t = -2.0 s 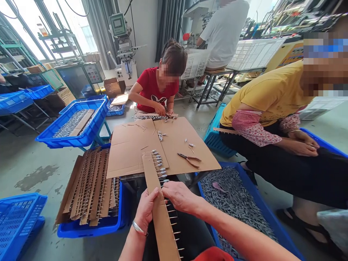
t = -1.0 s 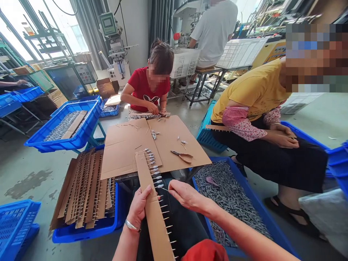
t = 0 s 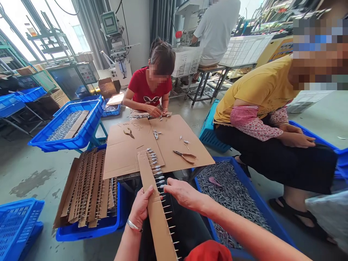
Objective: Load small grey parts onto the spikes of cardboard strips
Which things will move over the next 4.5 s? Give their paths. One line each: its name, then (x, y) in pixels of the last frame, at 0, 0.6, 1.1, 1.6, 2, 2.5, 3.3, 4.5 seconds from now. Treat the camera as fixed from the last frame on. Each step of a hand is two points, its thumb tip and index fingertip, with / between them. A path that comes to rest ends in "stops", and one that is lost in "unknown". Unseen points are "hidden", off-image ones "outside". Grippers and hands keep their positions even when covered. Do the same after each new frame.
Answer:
left hand: (154, 186)/(154, 186) (154, 186)/(155, 185) (154, 186)/(154, 186) (154, 185)/(152, 186) (154, 185)/(152, 186) (154, 184)/(152, 185) (154, 184)/(153, 186) (157, 194)/(160, 191)

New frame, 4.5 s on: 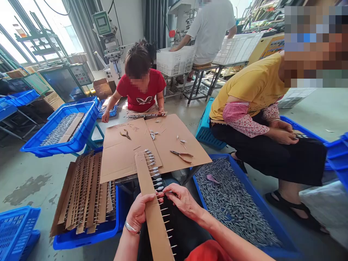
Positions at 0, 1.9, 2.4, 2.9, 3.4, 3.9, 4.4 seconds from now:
cardboard strip with spikes: (152, 208) (143, 188) (148, 200) (150, 207) (150, 209) (148, 205) (146, 205)
small grey part: (161, 194) (159, 192) (159, 192) (160, 194) (161, 194) (168, 177) (153, 185)
left hand: (156, 196)/(159, 193) (153, 191)/(150, 190) (156, 193)/(152, 192) (156, 193)/(153, 192) (152, 189)/(152, 192) (151, 189)/(150, 191) (146, 190)/(147, 190)
right hand: (167, 194)/(163, 195) (161, 193)/(161, 193) (160, 195)/(159, 195) (161, 196)/(159, 196) (161, 195)/(160, 194) (169, 175)/(169, 177) (157, 179)/(161, 184)

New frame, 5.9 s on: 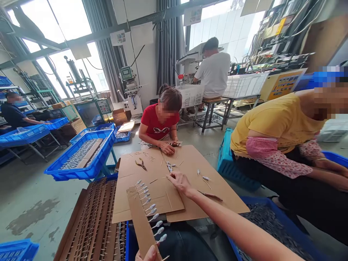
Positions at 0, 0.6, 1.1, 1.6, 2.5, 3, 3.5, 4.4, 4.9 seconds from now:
cardboard strip with spikes: (156, 247) (152, 255) outside outside outside outside (164, 255) outside outside
small grey part: (169, 233) (162, 229) (173, 235) (173, 234) (174, 235) hidden hidden hidden hidden
right hand: (167, 176)/(169, 180) (157, 182)/(154, 182) (179, 231)/(181, 236) (177, 238)/(180, 246) (176, 243)/(180, 249) (174, 243)/(179, 248) (177, 223)/(179, 231) (183, 243)/(181, 245) (182, 243)/(177, 245)

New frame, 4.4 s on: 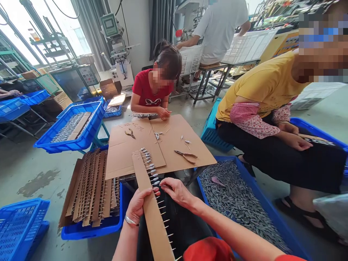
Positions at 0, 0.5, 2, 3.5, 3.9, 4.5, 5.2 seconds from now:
cardboard strip with spikes: (151, 207) (150, 206) (151, 209) (141, 183) (143, 187) (145, 194) (149, 203)
small grey part: (187, 141) (187, 141) (187, 141) (187, 141) (187, 141) (184, 144) (181, 148)
right hand: (162, 188)/(161, 189) (161, 188)/(158, 190) (160, 190)/(160, 191) (155, 186)/(154, 187) (154, 187)/(153, 188) (180, 145)/(181, 147) (180, 151)/(178, 150)

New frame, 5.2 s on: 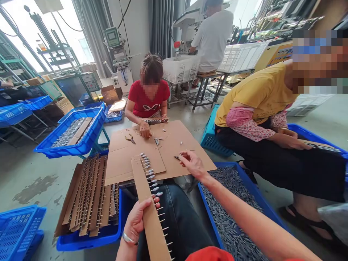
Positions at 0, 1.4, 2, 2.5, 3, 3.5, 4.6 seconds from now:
cardboard strip with spikes: (149, 212) (150, 216) (150, 216) (150, 215) (149, 211) (142, 197) (148, 213)
small grey part: (181, 154) (159, 201) (159, 202) (159, 200) (159, 200) (155, 194) (155, 190)
small grey part: (181, 143) (181, 143) (181, 143) (181, 143) (181, 143) hidden (155, 195)
right hand: (180, 158)/(178, 156) (159, 195)/(161, 202) (156, 197)/(159, 203) (158, 196)/(161, 202) (156, 198)/(160, 203) (178, 145)/(179, 145) (157, 192)/(160, 200)

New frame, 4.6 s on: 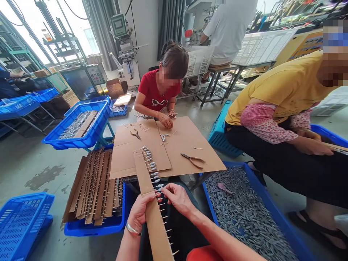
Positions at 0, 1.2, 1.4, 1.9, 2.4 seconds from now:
cardboard strip with spikes: (151, 207) (152, 210) (152, 210) (146, 193) (143, 187)
left hand: (156, 195)/(157, 191) (158, 197)/(156, 193) (158, 197)/(155, 194) (156, 196)/(154, 194) (148, 186)/(150, 187)
right hand: (161, 187)/(164, 195) (161, 193)/(164, 196) (161, 194)/(164, 197) (161, 193)/(162, 194) (163, 139)/(163, 140)

